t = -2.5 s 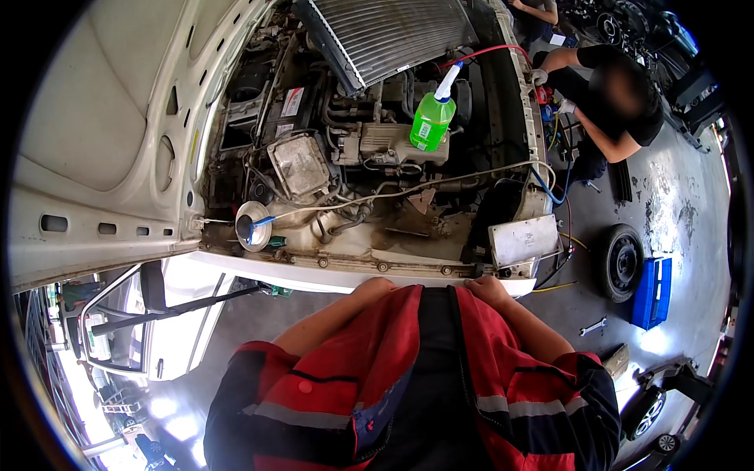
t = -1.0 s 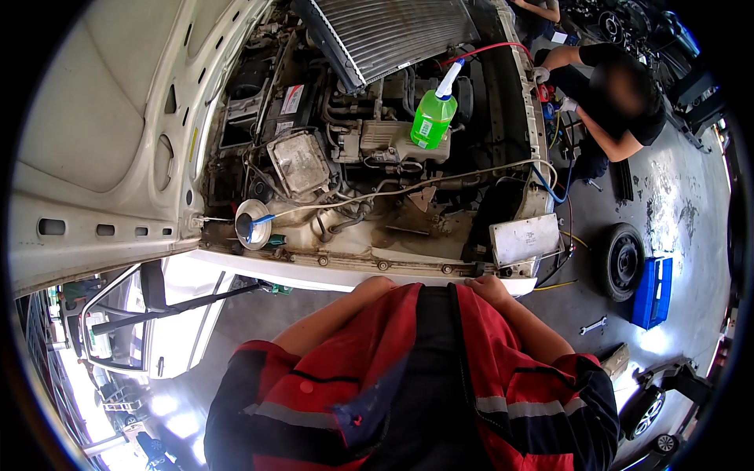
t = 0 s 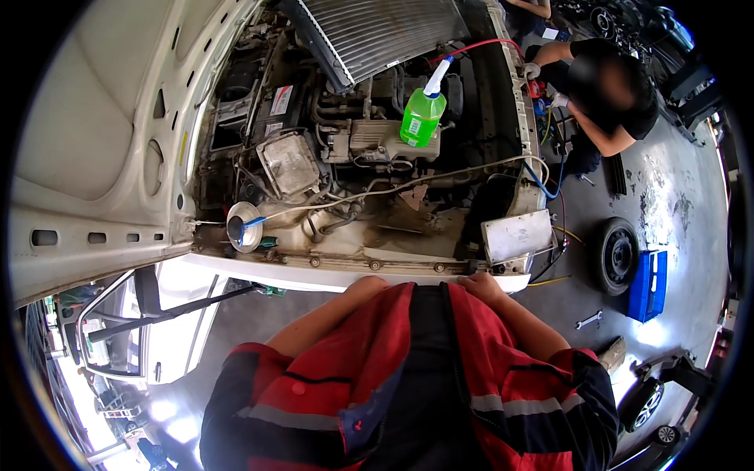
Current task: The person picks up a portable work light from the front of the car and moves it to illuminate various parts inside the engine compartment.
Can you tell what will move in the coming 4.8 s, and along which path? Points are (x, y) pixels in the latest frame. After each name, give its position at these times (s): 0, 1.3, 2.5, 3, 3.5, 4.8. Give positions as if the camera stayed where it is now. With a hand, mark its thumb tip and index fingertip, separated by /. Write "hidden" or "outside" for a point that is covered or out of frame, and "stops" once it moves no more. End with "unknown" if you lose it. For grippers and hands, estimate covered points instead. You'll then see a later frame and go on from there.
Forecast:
right hand: (461, 279)/(466, 289) (460, 279)/(466, 291) (478, 102)/(470, 103) (470, 274)/(470, 283) (475, 265)/(474, 279) (475, 265)/(472, 279)

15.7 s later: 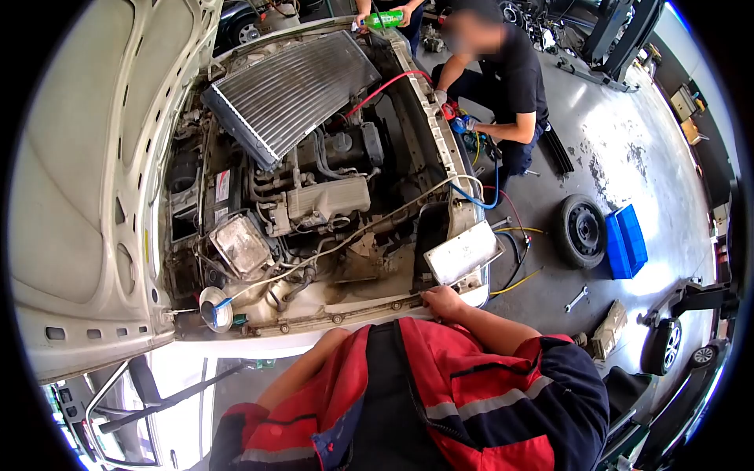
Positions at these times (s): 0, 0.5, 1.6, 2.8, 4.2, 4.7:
right hand: (423, 294)/(427, 307) (424, 293)/(427, 307) (422, 296)/(426, 307) (447, 295)/(448, 313) stops

